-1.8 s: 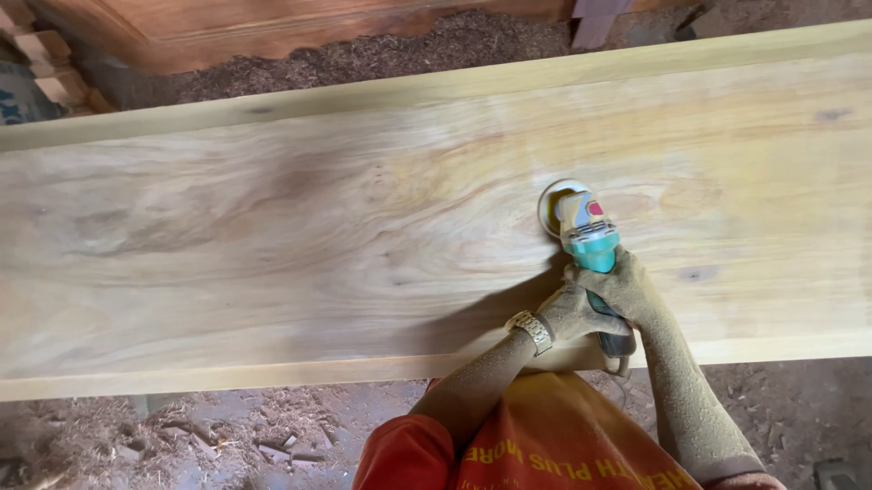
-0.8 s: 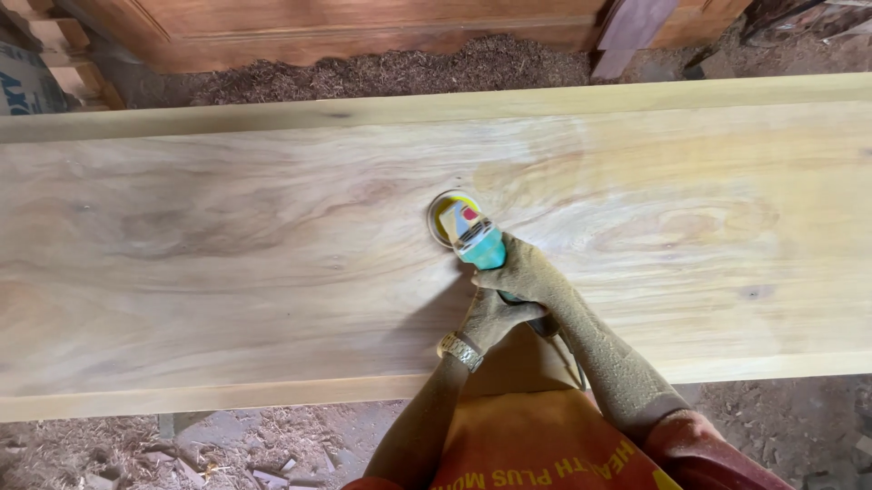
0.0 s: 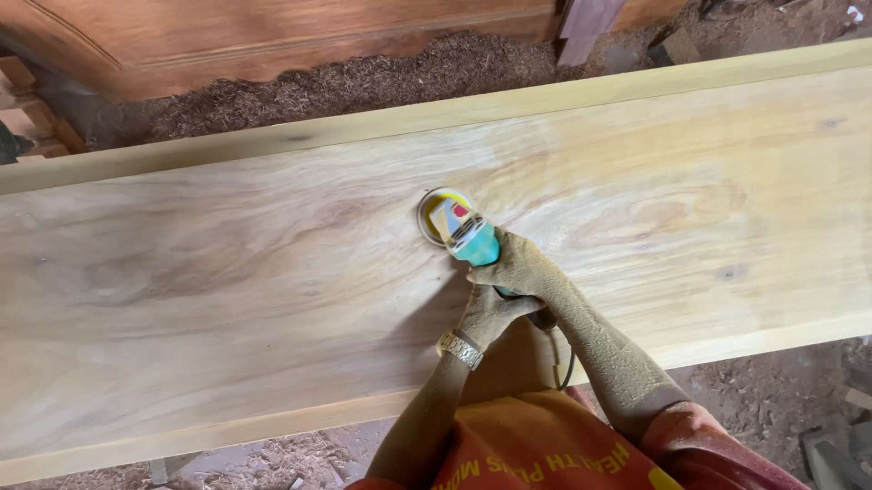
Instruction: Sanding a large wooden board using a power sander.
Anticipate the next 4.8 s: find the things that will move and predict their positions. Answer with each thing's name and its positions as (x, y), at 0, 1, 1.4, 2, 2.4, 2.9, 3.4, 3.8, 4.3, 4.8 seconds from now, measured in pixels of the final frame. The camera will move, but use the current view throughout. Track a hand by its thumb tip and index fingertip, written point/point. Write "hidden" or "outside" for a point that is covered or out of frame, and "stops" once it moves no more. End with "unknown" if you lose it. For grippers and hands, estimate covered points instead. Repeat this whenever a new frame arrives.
teal corded power sander: (478, 246) (540, 242) (565, 239) (617, 243) (644, 244) (676, 242) (589, 228) (569, 225) (515, 221) (472, 220)
left hand: (541, 303)/(526, 266) (592, 306)/(584, 271) (614, 307)/(605, 267) (659, 318)/(640, 263) (677, 322)/(663, 276) (699, 323)/(691, 278) (630, 301)/(616, 260) (620, 293)/(600, 244) (570, 282)/(554, 239) (530, 277)/(520, 246)
right hand: (473, 280)/(482, 242) (528, 272)/(534, 236) (551, 267)/(559, 232) (598, 267)/(607, 238) (624, 265)/(634, 246) (652, 257)/(659, 244) (572, 251)/(580, 232) (553, 252)/(560, 228) (504, 250)/(510, 220) (466, 251)/(473, 213)

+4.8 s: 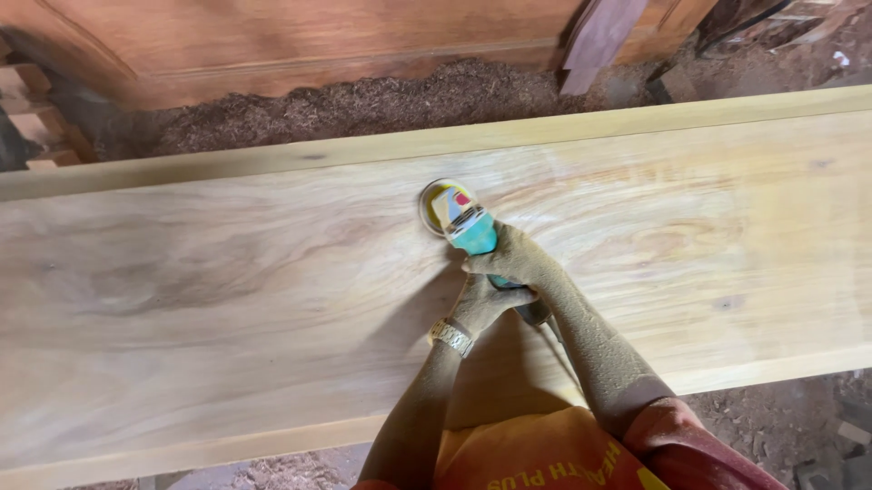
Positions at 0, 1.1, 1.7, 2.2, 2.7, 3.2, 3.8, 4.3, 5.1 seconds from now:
teal corded power sander: (477, 238) (542, 228) (582, 229) (613, 224) (656, 221) (592, 213) (532, 217) (503, 227) (546, 173)
left hand: (533, 298)/(523, 266) (596, 292)/(585, 255) (632, 296)/(618, 253) (654, 294)/(639, 243) (679, 299)/(675, 256) (635, 284)/(621, 239) (582, 282)/(566, 235) (584, 356)/(579, 336) (526, 391)/(525, 392)
right hand: (469, 269)/(477, 232) (529, 257)/(537, 224) (568, 255)/(574, 226) (595, 247)/(603, 224) (635, 236)/(643, 224) (573, 236)/(582, 215) (520, 245)/(525, 214) (490, 258)/(490, 226) (524, 201)/(524, 175)

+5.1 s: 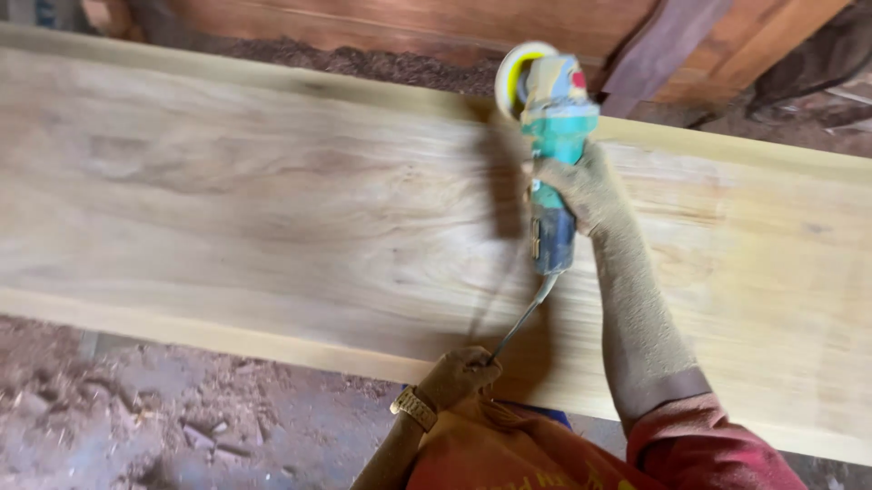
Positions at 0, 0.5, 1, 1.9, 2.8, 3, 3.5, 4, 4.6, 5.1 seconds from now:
teal corded power sander: (556, 147) (712, 19) (550, 171) (490, 201) (579, 212) (592, 216) (632, 221) (680, 231) (643, 244) (485, 217)
right hand: (528, 169)/(536, 147) (668, 44)/(686, 10) (525, 192)/(536, 175) (479, 229)/(493, 206) (563, 238)/(574, 213) (574, 241)/(585, 218) (609, 246)/(623, 226) (659, 248)/(666, 236) (625, 258)/(635, 245) (471, 246)/(488, 217)

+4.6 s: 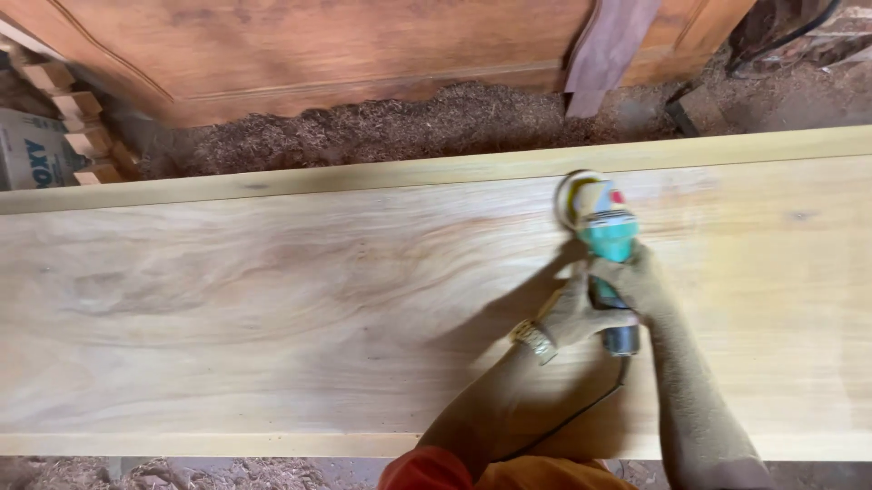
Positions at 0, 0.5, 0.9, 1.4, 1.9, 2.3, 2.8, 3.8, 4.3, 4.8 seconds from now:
teal corded power sander: (609, 246) (442, 247) (437, 251) (467, 254) (513, 253) (554, 249) (599, 248) (642, 253) (553, 249) (503, 246)
left hand: (630, 319)/(592, 260) (488, 307)/(459, 266) (480, 306)/(455, 271) (512, 312)/(487, 276) (556, 316)/(530, 275) (597, 317)/(568, 270) (635, 319)/(602, 267) (661, 325)/(627, 259) (580, 313)/(555, 263) (539, 309)/(518, 273)
right hand: (592, 264)/(604, 247) (432, 279)/(448, 246) (429, 280)/(445, 251) (461, 282)/(474, 251) (502, 282)/(513, 252) (539, 278)/(551, 250) (578, 277)/(594, 252) (619, 267)/(631, 255) (536, 266)/(551, 249) (489, 271)/(502, 244)

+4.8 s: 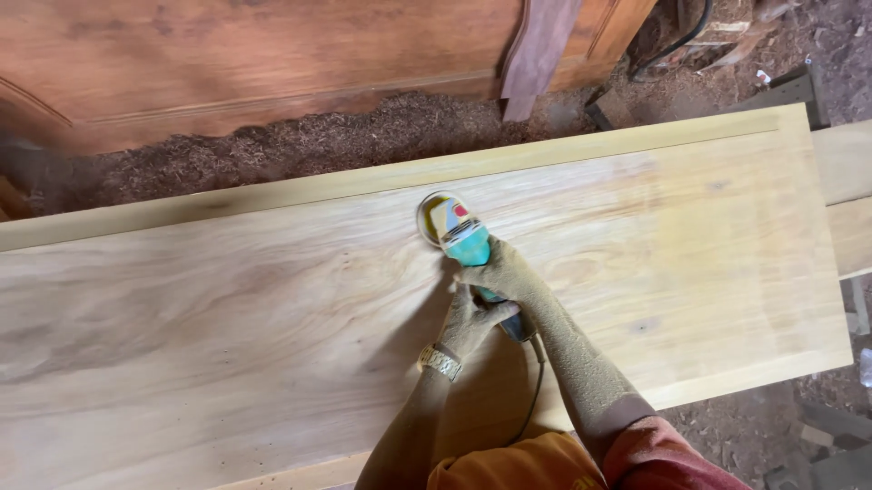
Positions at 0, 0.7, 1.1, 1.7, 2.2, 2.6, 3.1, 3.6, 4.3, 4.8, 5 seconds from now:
teal corded power sander: (470, 249) (435, 253) (472, 241) (520, 234) (525, 227) (563, 226) (550, 226) (528, 231) (476, 232) (424, 238) (418, 245)
left hand: (514, 307)/(487, 275) (481, 306)/(449, 270) (514, 299)/(488, 265) (555, 295)/(528, 250) (554, 291)/(535, 254) (582, 292)/(568, 254) (575, 291)/(560, 252) (557, 294)/(539, 259) (522, 291)/(494, 254) (476, 293)/(449, 260) (475, 294)/(446, 260)
right hand: (460, 276)/(467, 247) (427, 282)/(434, 249) (462, 269)/(471, 240) (505, 258)/(516, 237) (515, 249)/(521, 223) (546, 249)/(554, 228) (537, 251)/(543, 226) (514, 255)/(523, 232) (468, 261)/(475, 233) (423, 268)/(429, 242) (418, 275)/(422, 239)

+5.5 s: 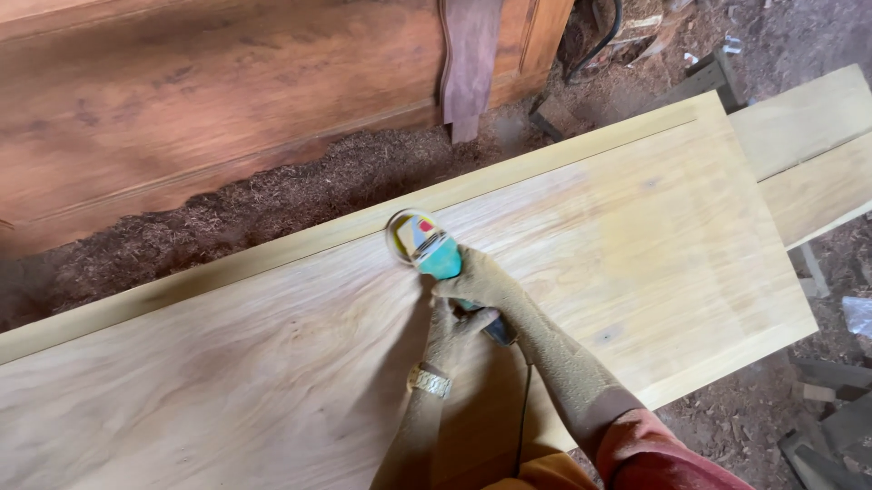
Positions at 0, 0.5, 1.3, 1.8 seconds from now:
teal corded power sander: (443, 261) (479, 248) (526, 237) (556, 226)
left hand: (494, 311)/(464, 279) (527, 300)/(497, 268) (571, 291)/(534, 251) (600, 279)/(560, 240)
right hand: (438, 291)/(442, 258) (472, 275)/(479, 246) (517, 264)/(525, 239) (544, 253)/(554, 233)

